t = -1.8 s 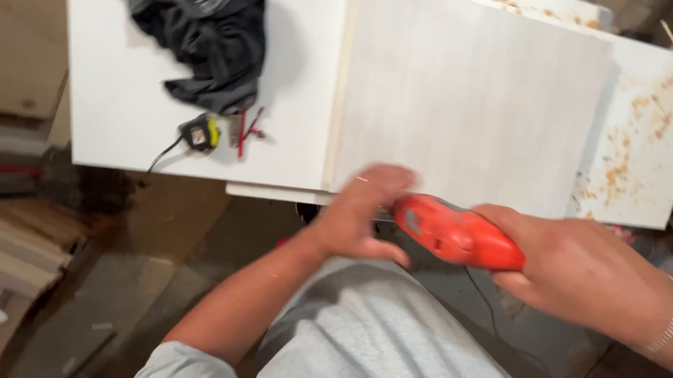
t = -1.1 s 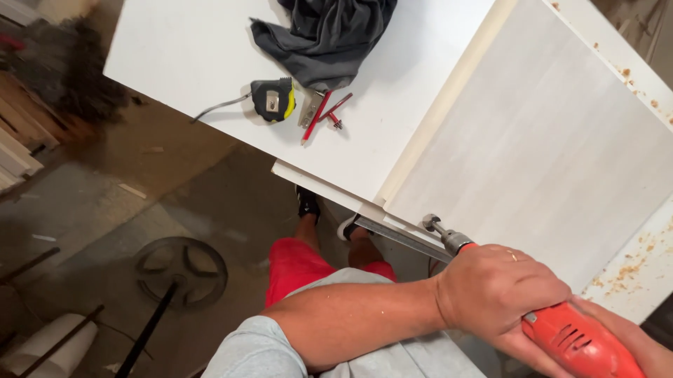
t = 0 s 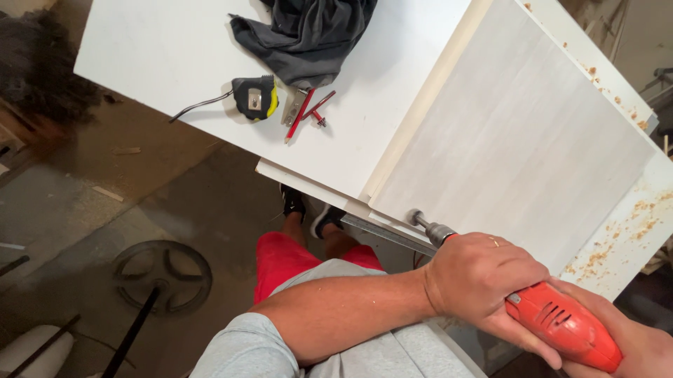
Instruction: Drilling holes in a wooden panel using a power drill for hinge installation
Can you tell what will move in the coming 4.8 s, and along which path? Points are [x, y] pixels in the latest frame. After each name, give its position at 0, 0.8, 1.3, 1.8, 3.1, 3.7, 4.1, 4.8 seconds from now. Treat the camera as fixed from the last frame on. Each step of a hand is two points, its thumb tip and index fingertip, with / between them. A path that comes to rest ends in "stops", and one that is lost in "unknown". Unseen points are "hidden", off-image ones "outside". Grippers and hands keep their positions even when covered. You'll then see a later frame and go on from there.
left hand: [553, 367]/[532, 284] [534, 372]/[517, 291] [529, 363]/[506, 285] outside/[531, 308] [554, 375]/[530, 299] [556, 373]/[531, 295] [558, 375]/[531, 298] outside/[529, 300]
right hand: [562, 365]/[561, 278] [563, 355]/[558, 277] [566, 359]/[559, 285] [551, 366]/[563, 288] [548, 366]/[547, 293] [550, 362]/[559, 287] [552, 361]/[559, 288] [550, 371]/[556, 290]

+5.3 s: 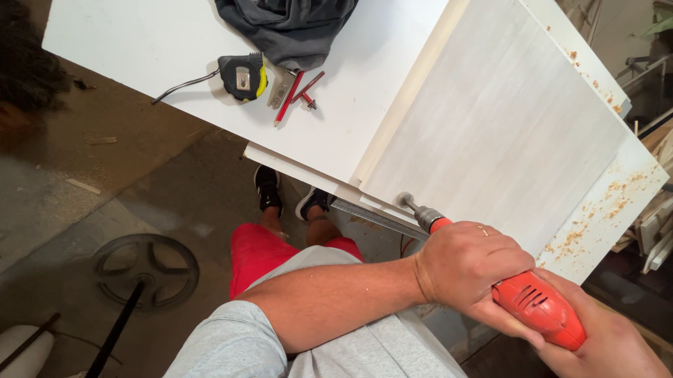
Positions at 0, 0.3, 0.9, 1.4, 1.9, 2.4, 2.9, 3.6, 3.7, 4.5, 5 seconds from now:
left hand: [541, 343]/[520, 274] [539, 344]/[515, 275] [544, 336]/[520, 269] [544, 338]/[522, 269] [546, 332]/[524, 263] [541, 335]/[522, 261] [532, 339]/[521, 263] [531, 337]/[513, 266] [533, 335]/[512, 266] [525, 345]/[514, 271] [527, 339]/[510, 268]
right hand: [532, 339]/[535, 271] [531, 341]/[532, 271] [537, 331]/[543, 263] [535, 331]/[543, 262] [540, 324]/[545, 255] [536, 324]/[544, 253] [535, 331]/[542, 255] [536, 326]/[542, 256] [536, 323]/[541, 258] [538, 342]/[540, 262] [533, 335]/[543, 259]

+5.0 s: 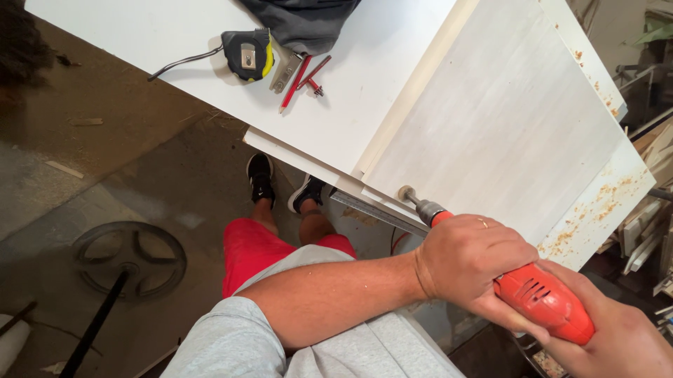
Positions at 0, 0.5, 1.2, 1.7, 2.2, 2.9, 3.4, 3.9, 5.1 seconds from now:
red power drill: [518, 281] [529, 279] [529, 278] [514, 287] [521, 283] [522, 282] [525, 282] [532, 268] [525, 269]
left hand: [546, 338]/[528, 266] [565, 333]/[532, 265] [563, 330]/[539, 263] [548, 347]/[533, 267] [556, 336]/[535, 267] [556, 334]/[536, 264] [559, 332]/[529, 267] [566, 322]/[527, 258] [558, 324]/[529, 256]
right hand: [536, 333]/[548, 259] [542, 326]/[547, 259] [538, 324]/[547, 260] [535, 341]/[538, 259] [537, 334]/[542, 262] [539, 334]/[542, 262] [536, 329]/[542, 263] [547, 318]/[549, 255] [539, 317]/[545, 253]

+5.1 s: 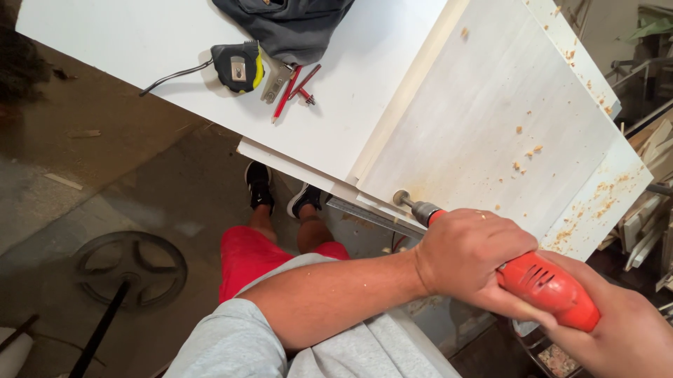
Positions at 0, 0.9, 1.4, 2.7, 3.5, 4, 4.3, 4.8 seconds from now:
red power drill: [520, 272] [527, 275] [513, 287] [514, 281] [512, 290] [521, 275] [523, 280] [514, 284]
left hand: [553, 328]/[523, 260] [556, 327]/[517, 264] [540, 339]/[519, 269] [543, 334]/[523, 262] [538, 344]/[524, 271] [553, 326]/[519, 262] [558, 331]/[517, 269] [544, 338]/[525, 267]
right hand: [537, 319]/[542, 254] [544, 322]/[542, 258] [533, 339]/[536, 264] [531, 329]/[536, 258] [532, 341]/[534, 264] [539, 319]/[539, 255] [540, 323]/[536, 263] [532, 333]/[535, 263]

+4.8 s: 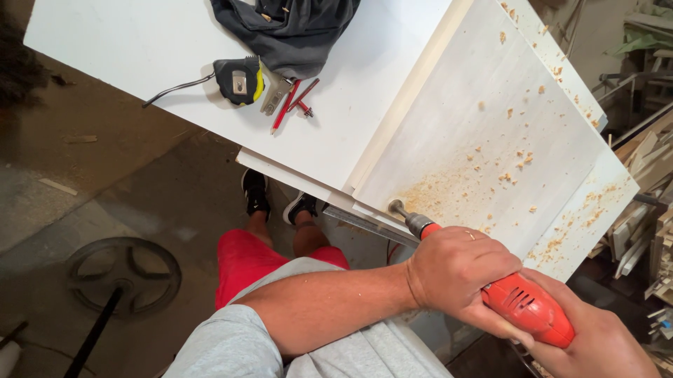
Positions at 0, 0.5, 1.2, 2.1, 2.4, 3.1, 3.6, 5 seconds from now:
left hand: [530, 345]/[512, 276] [527, 346]/[511, 275] [537, 337]/[506, 276] [533, 338]/[503, 276] [530, 345]/[500, 284] [520, 343]/[503, 274] [532, 333]/[499, 275] [524, 341]/[499, 278]

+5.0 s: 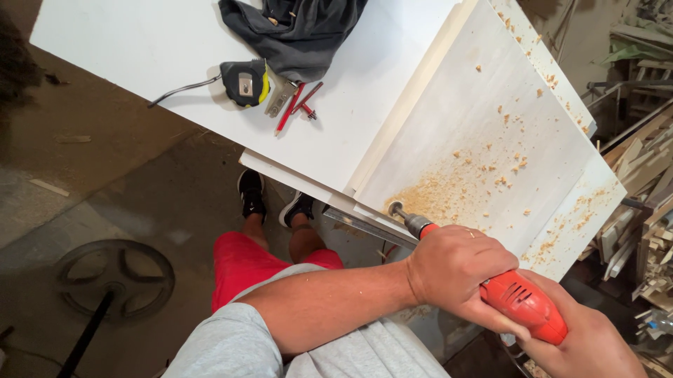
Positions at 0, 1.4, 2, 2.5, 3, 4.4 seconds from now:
red power drill: [502, 290] [494, 292] [504, 285] [506, 275] [504, 286] [501, 281]
left hand: [528, 336]/[502, 276] [519, 341]/[496, 279] [531, 332]/[496, 277] [532, 321]/[496, 267] [527, 333]/[490, 279] [527, 331]/[491, 278]

